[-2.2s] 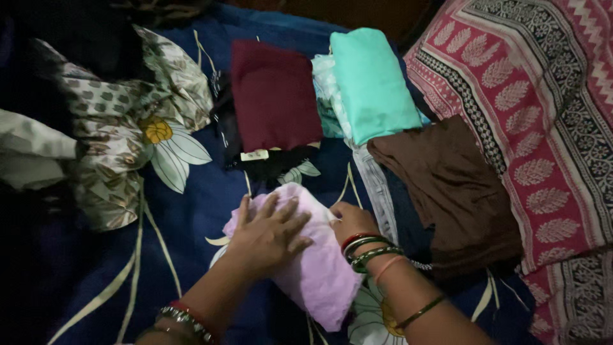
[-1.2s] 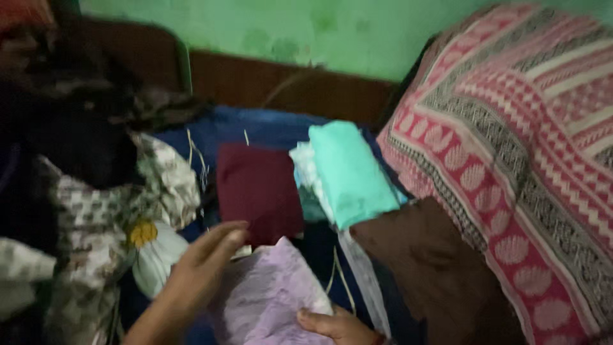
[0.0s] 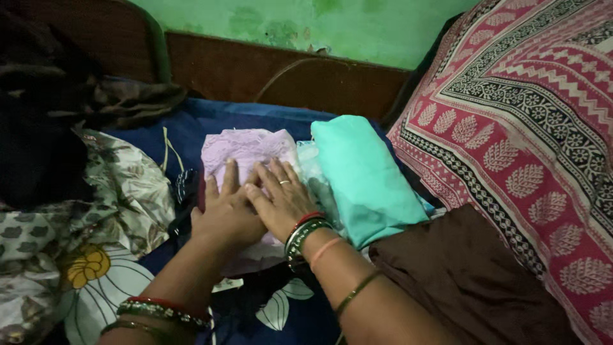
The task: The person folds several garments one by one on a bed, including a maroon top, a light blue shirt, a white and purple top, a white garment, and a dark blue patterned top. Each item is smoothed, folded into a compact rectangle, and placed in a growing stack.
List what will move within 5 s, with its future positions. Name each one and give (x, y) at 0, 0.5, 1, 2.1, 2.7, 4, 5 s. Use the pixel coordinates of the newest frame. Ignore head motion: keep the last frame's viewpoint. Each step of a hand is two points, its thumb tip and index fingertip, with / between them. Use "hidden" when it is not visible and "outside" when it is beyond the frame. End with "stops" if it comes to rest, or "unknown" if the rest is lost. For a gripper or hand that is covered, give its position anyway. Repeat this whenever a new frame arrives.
folded lilac and white top: (251, 192) (250, 197) (234, 187) stops
left hand: (274, 208)/(253, 172) (268, 222)/(246, 175) (264, 165)/(240, 133) outside outside unknown
right hand: (249, 191)/(258, 162) (245, 197)/(260, 170) (337, 122)/(307, 122) outside/(4, 195) outside outside unknown

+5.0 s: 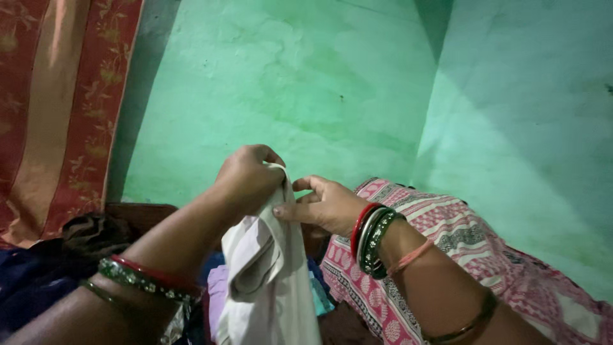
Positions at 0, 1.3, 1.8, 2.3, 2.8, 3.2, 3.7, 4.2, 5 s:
white leggings: (266, 273) (329, 243) (328, 223) (312, 211) (325, 238) (317, 233) (316, 240) (312, 240) (306, 209)
left hand: (274, 175)/(277, 172) (287, 160)/(294, 136) (278, 118)/(257, 106) (255, 112)/(271, 60) (255, 71)/(250, 64) (250, 89)/(282, 88) (239, 112)/(295, 125) (264, 116)/(294, 122) (248, 99)/(256, 96)
right hand: (283, 206)/(292, 191) (380, 151)/(377, 153) (398, 160)/(419, 101) (432, 119)/(473, 49) (446, 115)/(468, 103) (428, 129)/(369, 99) (444, 166)/(398, 113) (427, 180)/(366, 149) (431, 120)/(391, 110)

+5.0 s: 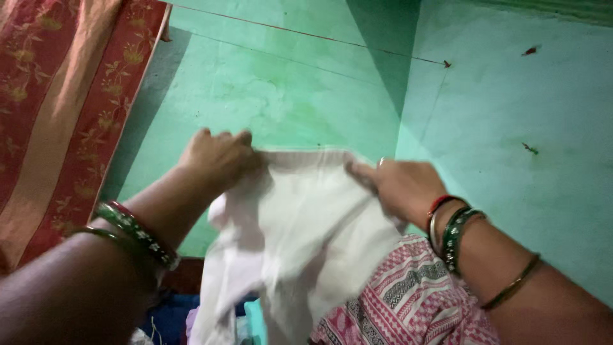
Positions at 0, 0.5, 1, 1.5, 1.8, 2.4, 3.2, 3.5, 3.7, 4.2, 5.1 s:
white leggings: (287, 240) (295, 256) (302, 284) (302, 281) (298, 269) (330, 253) (321, 219) (332, 225) (357, 232) (355, 230) (343, 230)
left hand: (245, 156)/(251, 153) (245, 162)/(241, 163) (303, 209)/(322, 193) (332, 165)/(316, 128) (313, 191)/(284, 145) (357, 207)/(335, 211) (298, 165)/(294, 170) (334, 168)/(316, 163) (348, 230)/(336, 201) (328, 209)/(313, 203) (321, 200)/(311, 195)
right hand: (376, 175)/(350, 166) (375, 201)/(336, 189) (330, 206)/(331, 167) (325, 165)/(316, 155) (330, 148)/(345, 116) (337, 155)/(357, 94) (385, 127)/(410, 55) (370, 116)/(430, 43) (369, 120)/(433, 52) (376, 125)/(434, 58) (358, 126)/(421, 60)

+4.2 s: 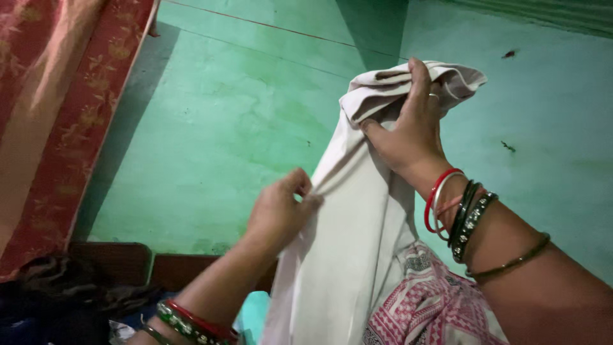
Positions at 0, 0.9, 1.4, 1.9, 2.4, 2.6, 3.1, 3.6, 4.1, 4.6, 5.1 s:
white leggings: (345, 220) (334, 221) (356, 211) (343, 214) (308, 273) (276, 270) (247, 262) (267, 282) (273, 279) (287, 284) (280, 290)
left hand: (320, 201)/(305, 196) (313, 193)/(303, 188) (339, 253)/(345, 245) (344, 255)/(340, 246) (307, 234)/(320, 242) (282, 218)/(290, 221) (257, 201)/(262, 212) (255, 218)/(253, 227) (265, 233)/(270, 223) (285, 243)/(289, 236) (271, 249)/(287, 263)
right hand: (364, 122)/(418, 59) (347, 122)/(406, 62) (343, 113)/(411, 47) (335, 127)/(400, 64) (310, 189)/(323, 189) (311, 202)/(315, 214) (282, 207)/(272, 210) (293, 224)/(287, 225) (302, 224)/(305, 218) (319, 224)/(295, 244) (301, 239)/(292, 216)

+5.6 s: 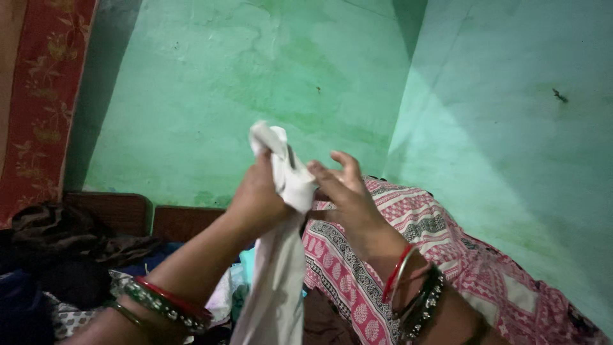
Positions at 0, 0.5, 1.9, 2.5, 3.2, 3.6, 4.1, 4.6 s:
white leggings: (278, 244) (278, 284) (250, 253) (270, 262) (281, 256) (299, 206) (333, 207) (310, 220)
left hand: (311, 198)/(279, 152) (317, 201)/(310, 177) (194, 106)/(200, 89) (246, 156)/(269, 109) (289, 182)/(288, 138) (282, 147)/(282, 134) (324, 227)/(292, 219) (310, 196)/(317, 230)
right hand: (316, 171)/(331, 161) (313, 160)/(302, 160) (379, 234)/(334, 193) (311, 167)/(316, 162) (335, 122)/(320, 108) (352, 63)/(382, 17) (351, 45)/outside (345, 52)/outside

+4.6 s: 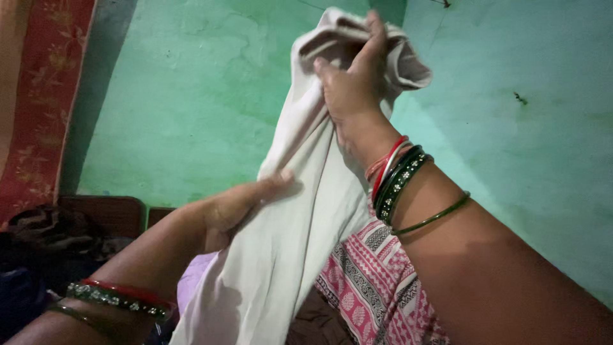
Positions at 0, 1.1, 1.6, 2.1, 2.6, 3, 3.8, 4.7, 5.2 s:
white leggings: (292, 201) (249, 251) (270, 247) (259, 261) (248, 266) (262, 267) (252, 286) outside outside
left hand: (292, 181)/(299, 211) (246, 219)/(220, 194) (256, 204)/(225, 159) (245, 178)/(252, 172) (239, 192)/(238, 176) (245, 208)/(243, 183) (237, 218)/(241, 203) (199, 292)/(205, 294) (173, 322)/(181, 329)
right hand: (318, 64)/(369, 14) (295, 161)/(285, 173) (300, 184)/(295, 177) (296, 203)/(291, 196) (285, 203)/(290, 186) (292, 209)/(293, 194) (261, 221)/(259, 232) (281, 294)/(276, 298) (226, 327)/(222, 331)

